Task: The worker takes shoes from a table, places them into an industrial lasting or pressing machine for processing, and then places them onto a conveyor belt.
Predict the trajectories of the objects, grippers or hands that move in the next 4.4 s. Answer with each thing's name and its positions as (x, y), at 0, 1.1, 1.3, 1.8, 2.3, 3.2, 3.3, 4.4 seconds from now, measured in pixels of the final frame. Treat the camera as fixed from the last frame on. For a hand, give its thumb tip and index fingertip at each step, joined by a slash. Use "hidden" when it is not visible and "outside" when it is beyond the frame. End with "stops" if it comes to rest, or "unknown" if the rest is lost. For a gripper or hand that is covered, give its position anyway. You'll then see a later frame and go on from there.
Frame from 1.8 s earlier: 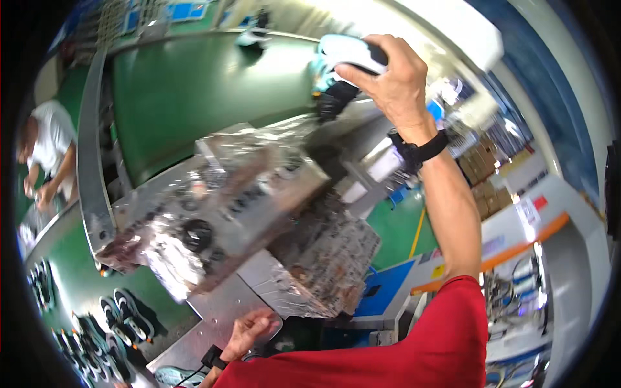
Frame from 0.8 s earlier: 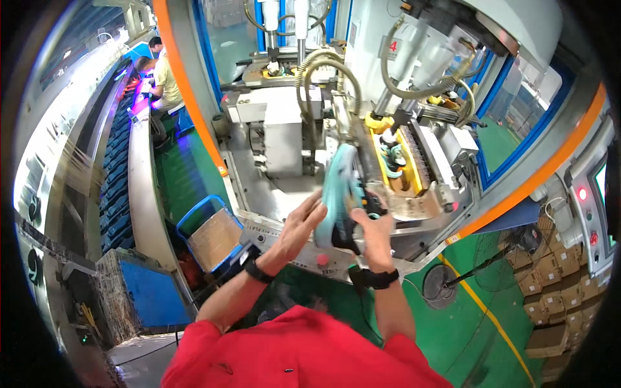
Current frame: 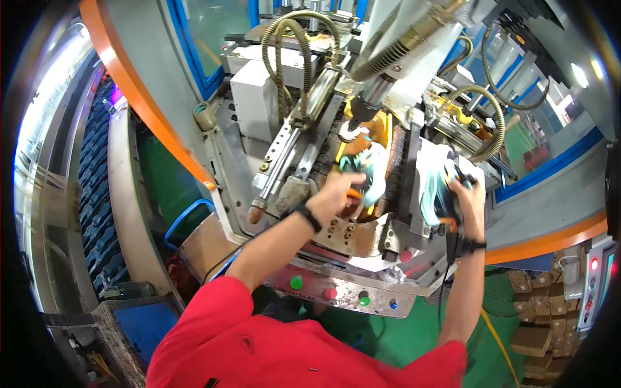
black and turquoise sneaker: (441, 189) (360, 162) hidden hidden hidden hidden hidden hidden
black and turquoise sneaker: (365, 177) (226, 356) (219, 386) outside outside hidden hidden hidden
black and turquoise sneaker: hidden hidden hidden hidden hidden (99, 346) (113, 345) (451, 274)
left hand: (362, 178)/(362, 180) (239, 353)/(243, 348) (230, 377)/(234, 375) outside outside (141, 386)/(118, 361) (148, 384)/(125, 358) (373, 167)/(359, 154)
right hand: (451, 185)/(460, 181) (288, 263)/(283, 257) (279, 252)/(276, 246) unknown

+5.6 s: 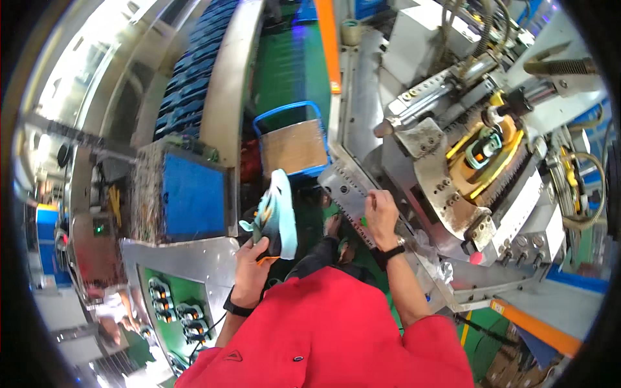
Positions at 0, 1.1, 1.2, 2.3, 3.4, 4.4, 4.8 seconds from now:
black and turquoise sneaker: (274, 217) (167, 309) (166, 308) hidden hidden hidden hidden
black and turquoise sneaker: hidden (63, 247) (63, 247) (75, 263) (497, 289) (487, 149) (501, 153)
black and turquoise sneaker: hidden hidden hidden hidden (501, 169) (311, 145) (292, 189)
left hand: (263, 239)/(270, 233) (199, 297)/(199, 300) (199, 292)/(196, 300) (135, 259)/(147, 241) (494, 187)/(484, 166) (284, 177)/(290, 161) (267, 208)/(271, 202)
right hand: (373, 198)/(375, 192) (59, 188)/(57, 180) (54, 208)/(51, 193) (84, 226)/(65, 230) (485, 307)/(507, 298) (487, 143)/(499, 148) (364, 200)/(369, 193)

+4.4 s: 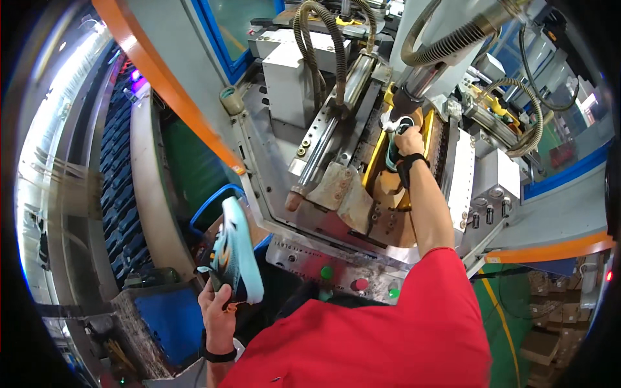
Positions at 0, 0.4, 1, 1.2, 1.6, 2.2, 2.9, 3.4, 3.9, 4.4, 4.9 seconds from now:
black and turquoise sneaker: (234, 254) (245, 291) (255, 289) (257, 294) (248, 328) outside outside outside stops
black and turquoise sneaker: hidden hidden hidden hidden hidden hidden hidden hidden hidden (240, 346) (473, 249)
black and turquoise sneaker: hidden hidden hidden hidden hidden hidden hidden hidden hidden (399, 326) (407, 151)
left hand: (229, 289)/(228, 270) (234, 313)/(235, 305) (244, 309)/(246, 300) (248, 311)/(250, 303) (251, 337)/(250, 327) (238, 383)/(241, 381) outside outside outside/(142, 380) (244, 344)/(237, 304) (406, 165)/(381, 146)
right hand: (397, 135)/(412, 131) (312, 255)/(313, 247) (466, 38)/(480, 29) (466, 24)/(472, 21) (456, 24)/(455, 21) (170, 114)/(165, 97) unknown

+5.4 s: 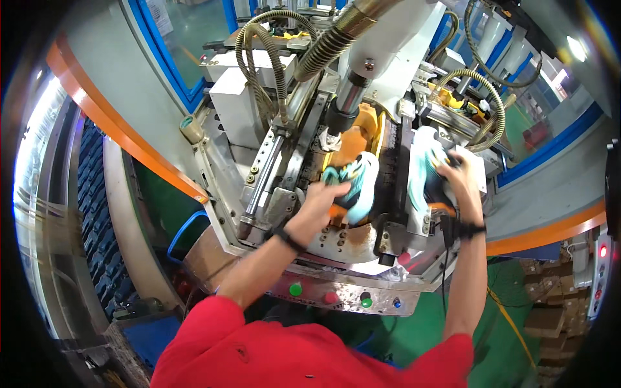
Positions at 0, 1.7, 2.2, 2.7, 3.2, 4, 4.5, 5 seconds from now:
black and turquoise sneaker: (433, 177) (357, 156) (357, 156) hidden hidden hidden hidden hidden
black and turquoise sneaker: (353, 188) (226, 314) (214, 380) outside outside hidden hidden hidden
black and turquoise sneaker: hidden hidden hidden hidden hidden hidden (154, 359) (400, 248)
left hand: (347, 187)/(347, 183) (220, 319)/(220, 309) (228, 365)/(224, 355) outside outside outside (157, 387)/(154, 366) (355, 228)/(336, 207)
right hand: (439, 170)/(447, 160) (388, 12)/(403, 4) (404, 28)/(407, 19) (135, 157)/(128, 131) unknown

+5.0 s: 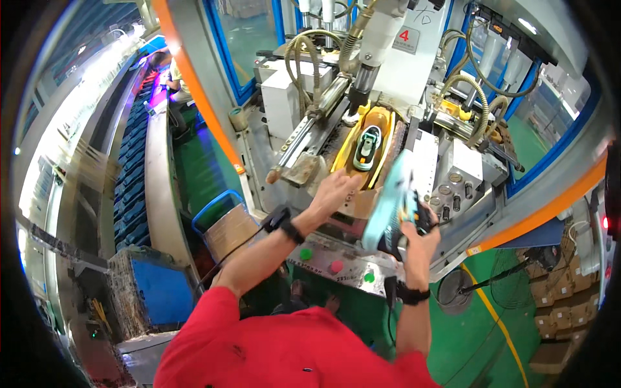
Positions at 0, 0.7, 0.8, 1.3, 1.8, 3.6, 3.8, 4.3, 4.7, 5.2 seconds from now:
black and turquoise sneaker: (367, 147) (356, 158) (340, 167) (220, 216) (235, 233) outside outside outside outside outside
black and turquoise sneaker: (398, 206) (424, 158) (397, 150) (369, 145) (369, 145) hidden hidden hidden hidden hidden
black and turquoise sneaker: hidden hidden hidden hidden hidden (38, 258) (40, 270) hidden hidden (68, 300)
left hand: (360, 180)/(349, 171) (353, 161)/(354, 163) (328, 175)/(331, 176) (211, 233)/(213, 230) (223, 248)/(227, 246) outside outside outside outside (129, 352)/(125, 327)
right hand: (406, 223)/(420, 207) (429, 144)/(440, 145) (400, 135)/(412, 136) (360, 142)/(371, 133) (293, 243)/(294, 235) (56, 218)/(48, 220) unknown

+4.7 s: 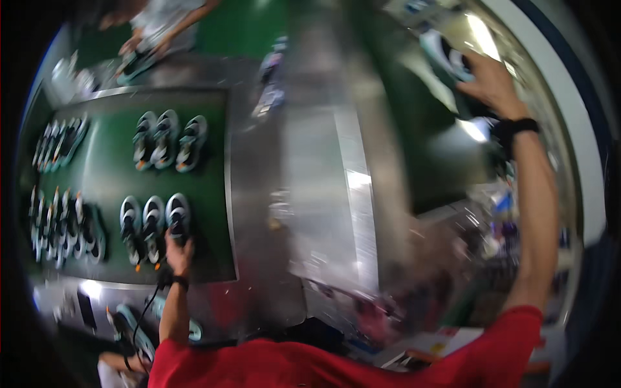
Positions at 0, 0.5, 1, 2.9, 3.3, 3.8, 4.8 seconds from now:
black and turquoise sneaker: (179, 219) (302, 362) hidden hidden hidden hidden hidden
black and turquoise sneaker: (450, 60) (487, 326) outside outside stops
left hand: (187, 241)/(169, 230) (395, 359)/(400, 324) outside (394, 379)/(393, 376) (391, 384)/(389, 382) (387, 385)/(385, 382) (380, 386)/(379, 382)
right hand: (464, 83)/(463, 57) (482, 361)/(516, 335) outside outside outside (349, 384)/(352, 384) (344, 383)/(349, 382)

